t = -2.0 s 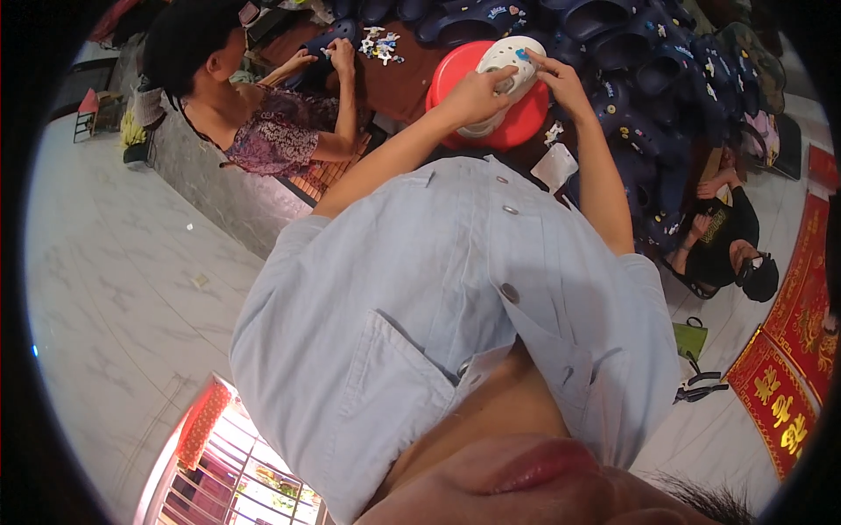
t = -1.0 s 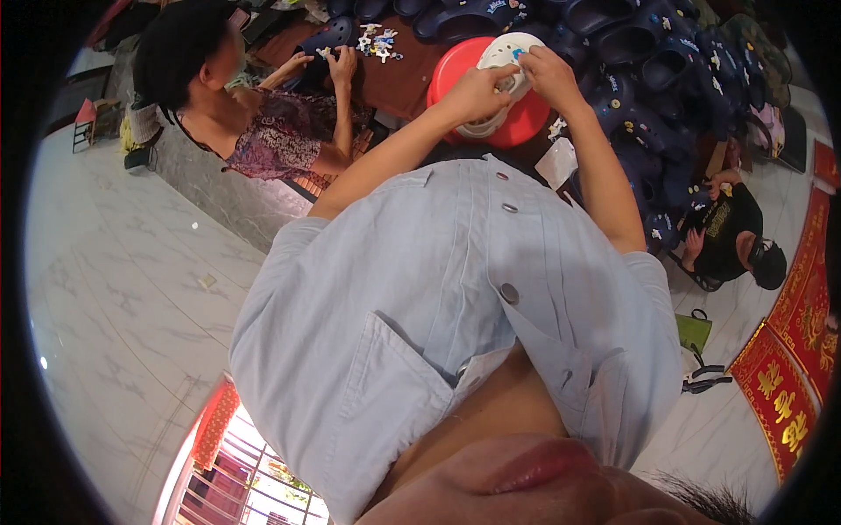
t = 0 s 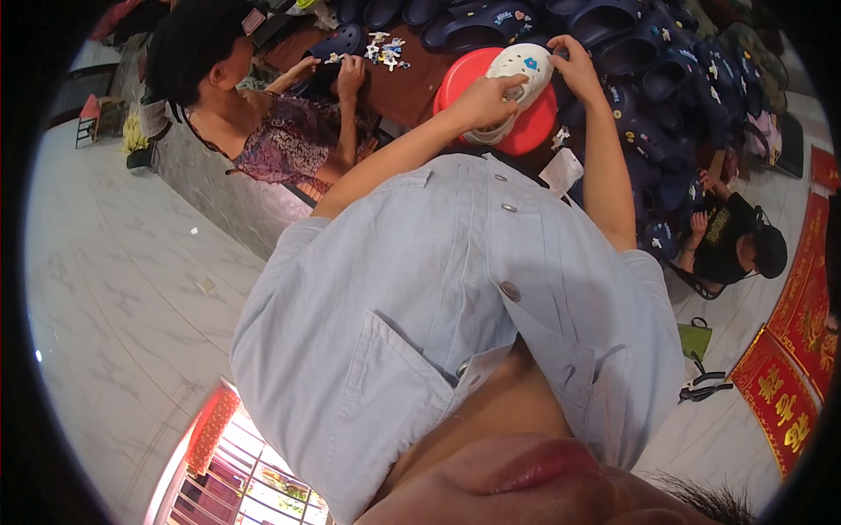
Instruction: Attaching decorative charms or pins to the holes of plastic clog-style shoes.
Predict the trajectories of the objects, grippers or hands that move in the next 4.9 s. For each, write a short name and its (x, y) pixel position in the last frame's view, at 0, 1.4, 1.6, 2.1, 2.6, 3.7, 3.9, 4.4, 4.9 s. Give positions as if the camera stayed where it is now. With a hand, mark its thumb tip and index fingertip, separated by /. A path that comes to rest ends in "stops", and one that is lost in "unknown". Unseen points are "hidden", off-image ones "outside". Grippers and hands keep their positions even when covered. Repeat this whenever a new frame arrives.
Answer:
right hand: (550, 57)/(550, 46) (516, 62)/(515, 56) (518, 62)/(515, 56) (522, 69)/(514, 60) (524, 77)/(514, 66) (514, 57)/(520, 54) (514, 58)/(519, 57) stops

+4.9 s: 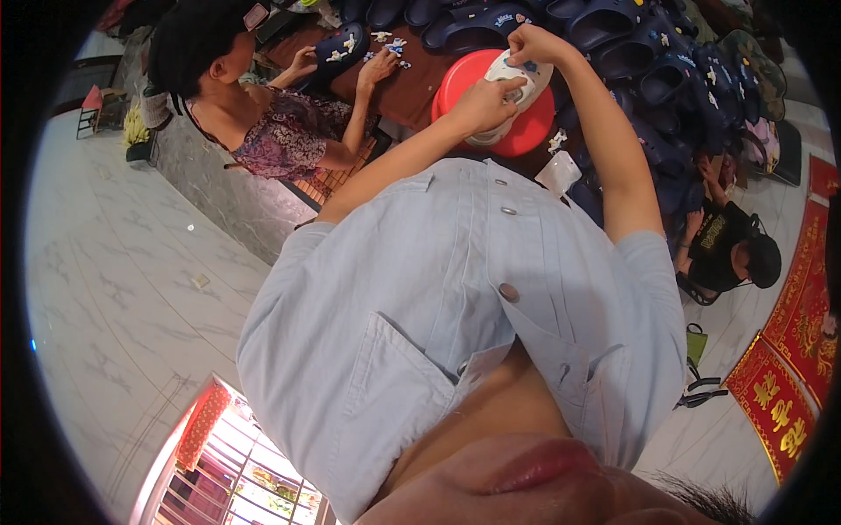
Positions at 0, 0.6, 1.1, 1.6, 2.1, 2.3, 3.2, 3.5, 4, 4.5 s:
handful of assorted charms: hidden hidden hidden hidden hidden hidden hidden hidden (454, 102) (476, 110)
left hand: (512, 104)/(526, 81) (514, 109)/(526, 84) (514, 106)/(524, 81) (515, 105)/(525, 80) (514, 106)/(525, 82) (513, 106)/(524, 82) (511, 109)/(523, 80) (510, 109)/(522, 83) (461, 77)/(477, 86) (462, 82)/(489, 80)
right hand: (510, 65)/(517, 58) (513, 77)/(497, 53) (511, 70)/(505, 52) (513, 55)/(511, 49) (503, 70)/(492, 50) (504, 72)/(490, 50) (523, 70)/(510, 60) (533, 71)/(521, 61) (556, 131)/(552, 123) (546, 117)/(540, 107)

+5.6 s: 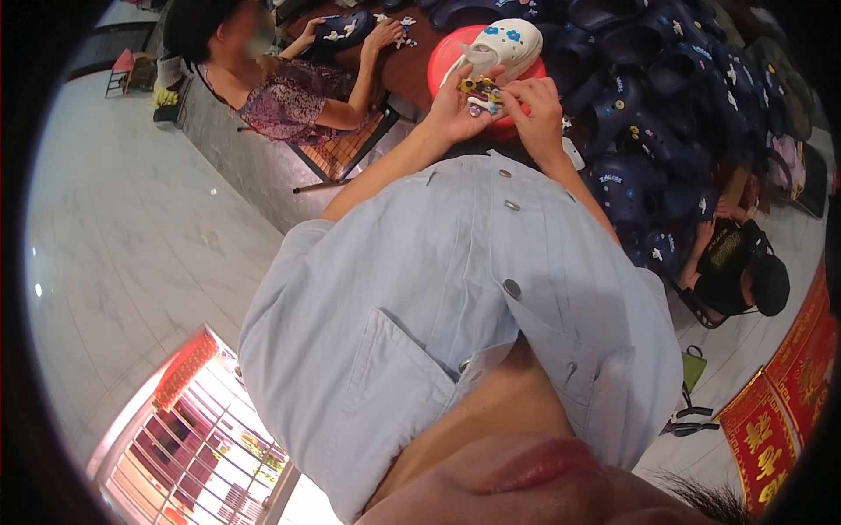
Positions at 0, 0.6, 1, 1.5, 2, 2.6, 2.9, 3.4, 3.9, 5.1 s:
white clog shoe: (501, 55) (501, 55) (501, 55) (501, 55) (501, 55) (499, 63) (495, 67) (493, 68) (496, 64) (498, 75)
handful of assorted charms: (481, 96) (488, 84) (475, 85) (445, 96) (440, 95) hidden hidden hidden hidden (489, 71)
small pale charm: hidden hidden hidden hidden hidden (544, 76) (530, 60) (526, 58) (527, 59) hidden
left hand: (469, 67)/(503, 69) (482, 54)/(511, 64) (489, 70)/(496, 77) (459, 78)/(466, 89) (454, 77)/(467, 87) (485, 62)/(495, 48) (490, 70)/(501, 53) (492, 73)/(500, 58) (497, 71)/(505, 56) (499, 72)/(507, 61)
right hand: (504, 99)/(505, 93) (526, 89)/(531, 82) (588, 136)/(591, 135) (549, 149)/(549, 147) (551, 143)/(555, 140) (545, 79)/(550, 73) (529, 63)/(534, 57) (523, 61)/(528, 58) (528, 61)/(534, 59) (516, 67)/(539, 38)

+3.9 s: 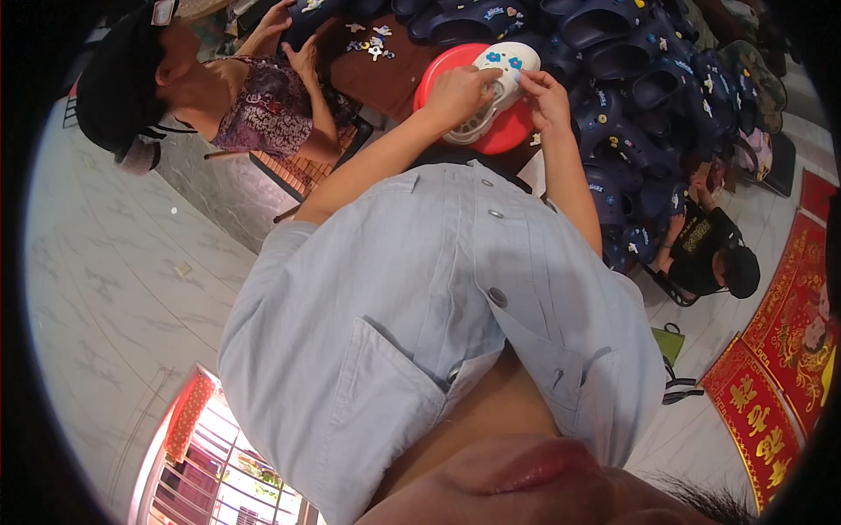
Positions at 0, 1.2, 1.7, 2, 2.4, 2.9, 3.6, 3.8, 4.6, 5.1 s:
right hand: (519, 77)/(524, 74) (503, 80)/(526, 49) (508, 77)/(540, 49) (520, 85)/(537, 74) (522, 89)/(525, 82) (520, 86)/(523, 81) (522, 88)/(520, 78) (519, 90)/(516, 78) (518, 94)/(515, 81) (505, 97)/(524, 82)

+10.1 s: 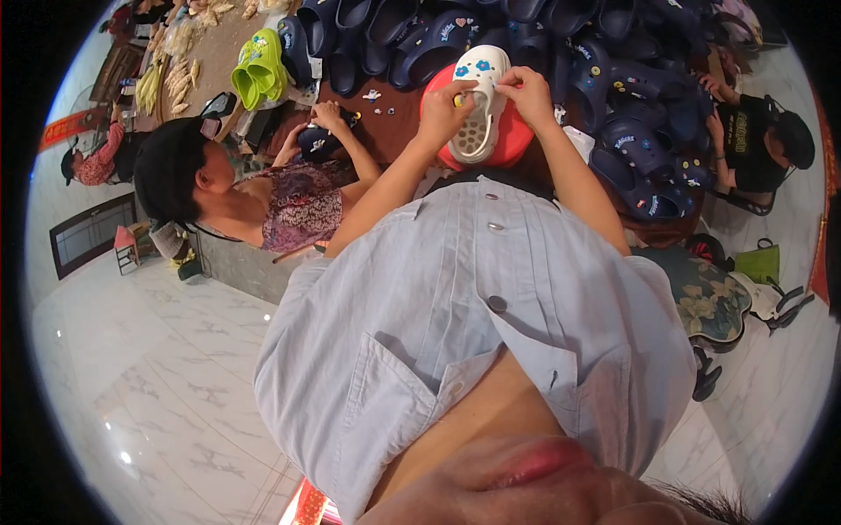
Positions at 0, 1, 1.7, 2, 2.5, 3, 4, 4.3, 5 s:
handful of assorted charms: (459, 100) (457, 96) (457, 96) (457, 96) (422, 105) hidden hidden (442, 73) hidden
left hand: (472, 97)/(475, 84) (473, 96)/(476, 87) (471, 95)/(474, 85) (471, 95)/(474, 85) (446, 100)/(449, 97) (442, 100)/(441, 105) (452, 89)/(453, 103) (462, 70)/(455, 82) (474, 70)/(463, 70)
right hand: (499, 89)/(503, 83) (497, 94)/(477, 58) (498, 95)/(490, 55) (506, 87)/(500, 53) (523, 86)/(530, 65) (501, 87)/(511, 100) (495, 90)/(497, 89) (506, 88)/(499, 87) (479, 59)/(496, 48)

